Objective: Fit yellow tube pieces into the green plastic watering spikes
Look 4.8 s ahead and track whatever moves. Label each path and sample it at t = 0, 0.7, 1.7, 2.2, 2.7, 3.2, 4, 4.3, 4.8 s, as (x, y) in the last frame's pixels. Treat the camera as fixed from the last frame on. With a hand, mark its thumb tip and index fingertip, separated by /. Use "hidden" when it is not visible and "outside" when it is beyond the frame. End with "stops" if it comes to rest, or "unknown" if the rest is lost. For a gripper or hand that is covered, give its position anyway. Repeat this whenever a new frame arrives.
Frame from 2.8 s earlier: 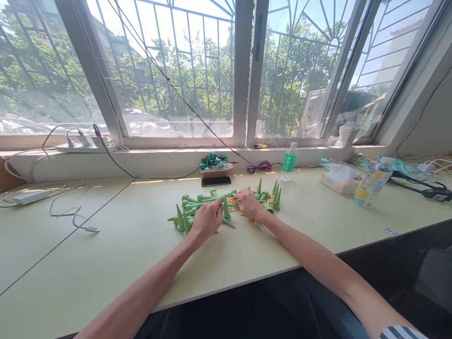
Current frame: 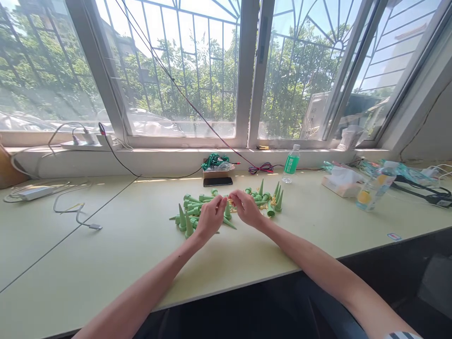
green plastic watering spike: (228, 210) (228, 210) (228, 210) (229, 208) (229, 207) (226, 204) stops
left hand: (227, 199)/(225, 209) (226, 197)/(224, 208) (223, 196)/(221, 198) (231, 208)/(230, 206) (231, 210)/(231, 210) (229, 208)/(227, 212) stops

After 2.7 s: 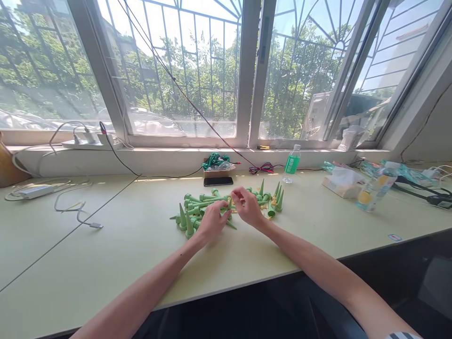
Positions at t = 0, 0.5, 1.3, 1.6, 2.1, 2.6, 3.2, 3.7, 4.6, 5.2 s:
green plastic watering spike: (230, 207) (226, 204) (225, 201) (225, 201) (225, 201) (227, 203) (217, 197) (215, 195) (216, 195) (219, 196)
left hand: (231, 210)/(231, 210) (230, 208)/(227, 212) (228, 205)/(226, 209) (229, 205)/(227, 208) (231, 206)/(226, 211) (232, 207)/(228, 212) (228, 199)/(223, 202) stops
right hand: (233, 195)/(231, 197) (231, 197)/(230, 199) (232, 197)/(230, 199) (231, 197)/(230, 200) (232, 197)/(231, 199) (231, 197)/(230, 200) (232, 197)/(229, 199) (234, 194)/(232, 200) (229, 200)/(227, 200) (228, 199)/(232, 207)

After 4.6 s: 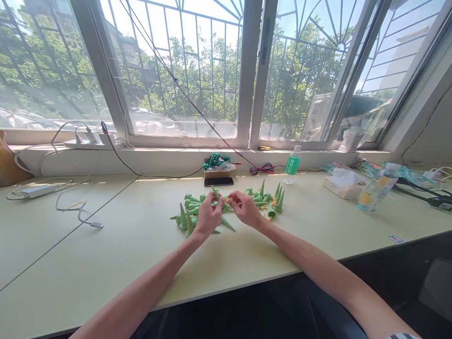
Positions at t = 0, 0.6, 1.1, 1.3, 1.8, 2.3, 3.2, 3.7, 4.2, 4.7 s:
green plastic watering spike: (217, 195) (219, 196) (219, 197) (220, 197) (220, 197) (220, 197) (222, 198) (222, 198) stops
right hand: (229, 200)/(227, 200) (229, 199)/(233, 207) (229, 201)/(229, 204) (229, 200)/(231, 206) (229, 200)/(230, 206) (229, 201)/(230, 204) (229, 200)/(234, 209) stops

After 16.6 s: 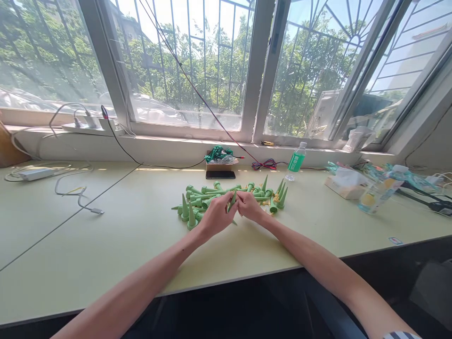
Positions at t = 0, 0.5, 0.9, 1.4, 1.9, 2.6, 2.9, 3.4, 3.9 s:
green plastic watering spike: (233, 201) (233, 200) (234, 200) (235, 204) (221, 188) stops
small yellow tube piece: hidden hidden hidden hidden (229, 193) (228, 198) (228, 200) stops
left hand: (237, 204)/(232, 207) (237, 204)/(232, 207) (237, 204)/(234, 206) (238, 206)/(241, 203) (229, 190)/(226, 191) (228, 189)/(227, 190) (228, 190)/(228, 191) (229, 191)/(228, 194) (229, 192)/(228, 195)
right hand: (236, 198)/(241, 206) (236, 197)/(240, 206) (236, 196)/(241, 203) (232, 193)/(240, 203) (231, 193)/(232, 194) (226, 203)/(231, 202) (227, 204)/(232, 205) (228, 206)/(233, 209) (228, 206)/(233, 209)

